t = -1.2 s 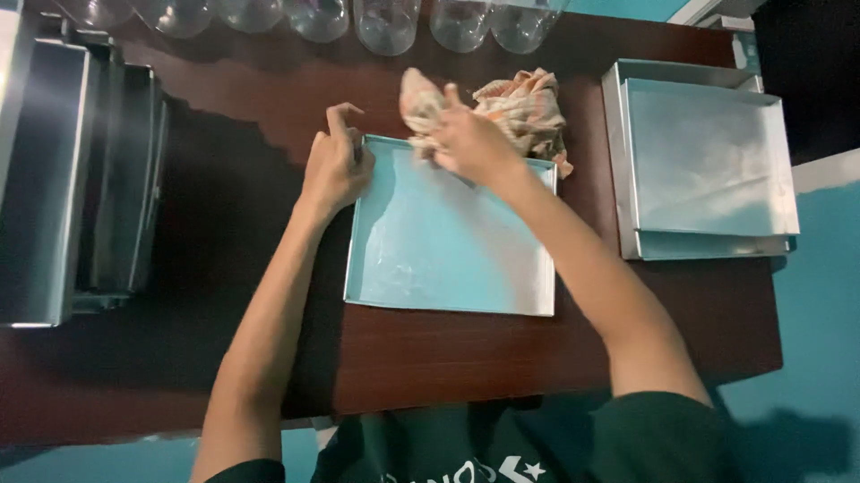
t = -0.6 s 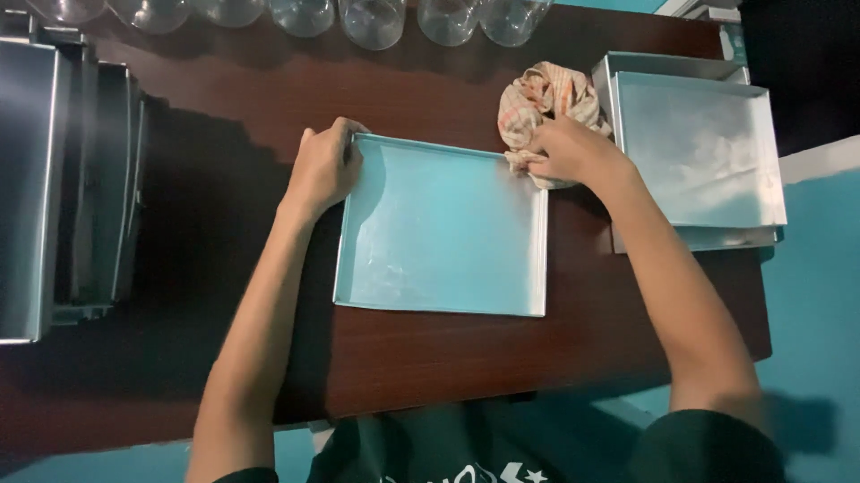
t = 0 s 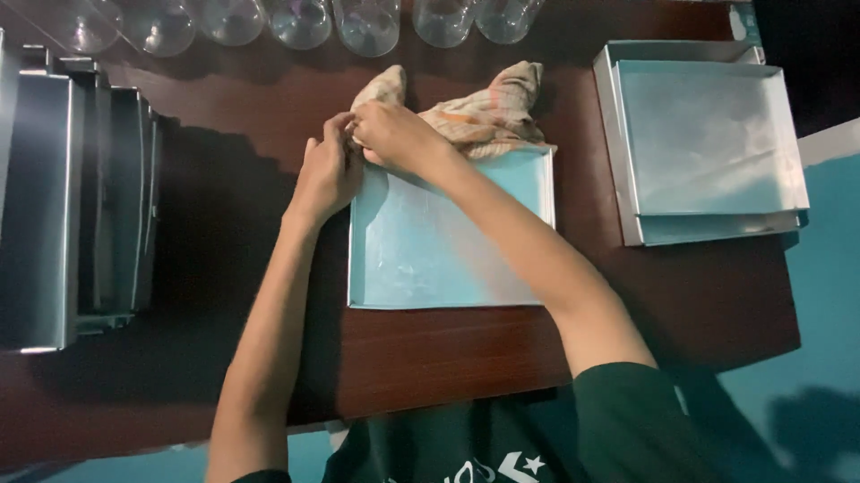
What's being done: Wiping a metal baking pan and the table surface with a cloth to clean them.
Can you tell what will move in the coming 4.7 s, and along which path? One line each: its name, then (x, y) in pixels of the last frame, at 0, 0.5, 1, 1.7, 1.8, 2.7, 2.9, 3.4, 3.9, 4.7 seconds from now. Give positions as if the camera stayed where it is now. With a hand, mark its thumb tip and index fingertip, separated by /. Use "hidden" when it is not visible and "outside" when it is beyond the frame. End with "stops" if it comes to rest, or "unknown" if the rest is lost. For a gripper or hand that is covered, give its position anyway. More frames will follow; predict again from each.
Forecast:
shallow rectangular metal baking pan: (451, 225) (451, 221) (455, 221) (455, 214) (453, 217) (437, 254) (431, 247) (439, 247) (442, 243) (447, 250)
beige cloth with orange stripes: (470, 118) (533, 107) (510, 115) (551, 94) (554, 94) (545, 116) (559, 106) (499, 108) (509, 102) (492, 115)
left hand: (356, 151)/(355, 120) (353, 157)/(357, 130) (354, 155)/(356, 128) (352, 157)/(352, 130) (354, 160)/(348, 133) (408, 161)/(414, 145) (388, 164)/(366, 139) (373, 150)/(364, 125) (368, 154)/(365, 126) (372, 147)/(368, 118)
right hand: (362, 151)/(367, 140) (506, 155)/(511, 147) (415, 150)/(413, 147) (527, 135)/(532, 133) (527, 137)/(528, 126) (569, 78)/(570, 65) (494, 111)/(494, 86) (387, 141)/(393, 136) (444, 146)/(453, 142) (382, 140)/(384, 145)

